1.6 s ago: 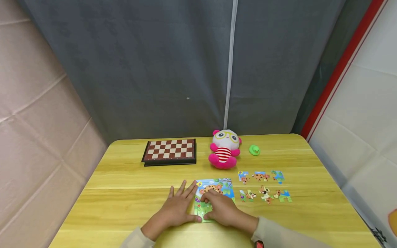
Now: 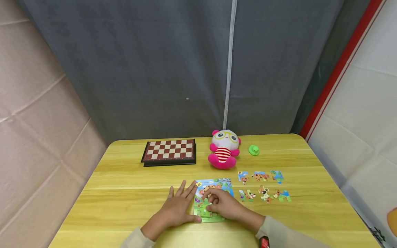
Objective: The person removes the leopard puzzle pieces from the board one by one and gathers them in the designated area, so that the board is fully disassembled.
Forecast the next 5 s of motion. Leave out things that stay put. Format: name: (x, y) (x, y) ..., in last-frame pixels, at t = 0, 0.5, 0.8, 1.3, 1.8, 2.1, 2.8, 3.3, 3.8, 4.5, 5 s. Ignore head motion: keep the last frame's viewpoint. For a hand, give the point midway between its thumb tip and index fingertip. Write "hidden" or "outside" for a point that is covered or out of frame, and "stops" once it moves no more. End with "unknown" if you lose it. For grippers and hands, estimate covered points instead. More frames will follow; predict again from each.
green grass corner puzzle piece: (204, 209) (208, 207) (212, 207) (221, 209) (235, 212) (242, 213) (248, 215) stops
right hand: (203, 206) (207, 204) (209, 203) (219, 204) (232, 206) (240, 208) (246, 209) stops

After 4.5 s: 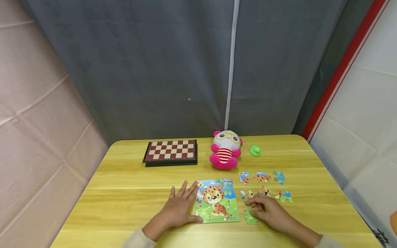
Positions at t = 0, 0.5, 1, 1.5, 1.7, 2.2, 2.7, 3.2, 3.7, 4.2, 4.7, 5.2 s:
right hand: (247, 211) (246, 210) (238, 208) (224, 209) (220, 211) (217, 212) (217, 215) (217, 215) (217, 213) (218, 210) (221, 210) (224, 209)

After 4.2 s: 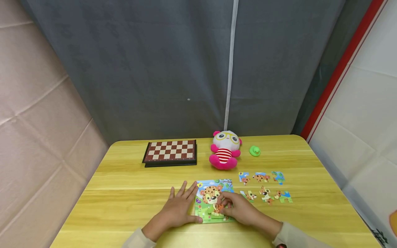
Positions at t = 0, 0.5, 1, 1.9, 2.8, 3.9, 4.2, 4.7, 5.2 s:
leopard body puzzle piece: (218, 211) (220, 211) (224, 210) (241, 211) (265, 211) (269, 215) stops
right hand: (218, 210) (220, 210) (224, 209) (242, 208) (266, 209) (271, 213) (270, 213) (270, 213) (268, 211)

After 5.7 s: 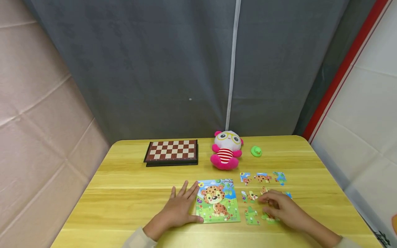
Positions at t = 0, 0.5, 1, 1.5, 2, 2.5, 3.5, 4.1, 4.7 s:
green puzzle piece with leopard tail: (233, 211) (233, 211) (233, 211) (233, 211) (231, 210) (231, 210) (230, 210) (232, 209) (246, 209)
right hand: (261, 207) (247, 206) (232, 208) (224, 210) (224, 213) (225, 214) (224, 209) (228, 206) (242, 205)

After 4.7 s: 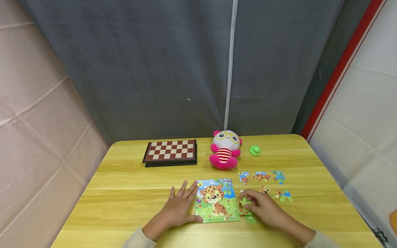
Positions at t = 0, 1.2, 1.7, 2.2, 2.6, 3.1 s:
green puzzle piece with leopard tail: (245, 208) (282, 210) (292, 215) stops
right hand: (241, 205) (279, 206) (290, 210) (289, 211) stops

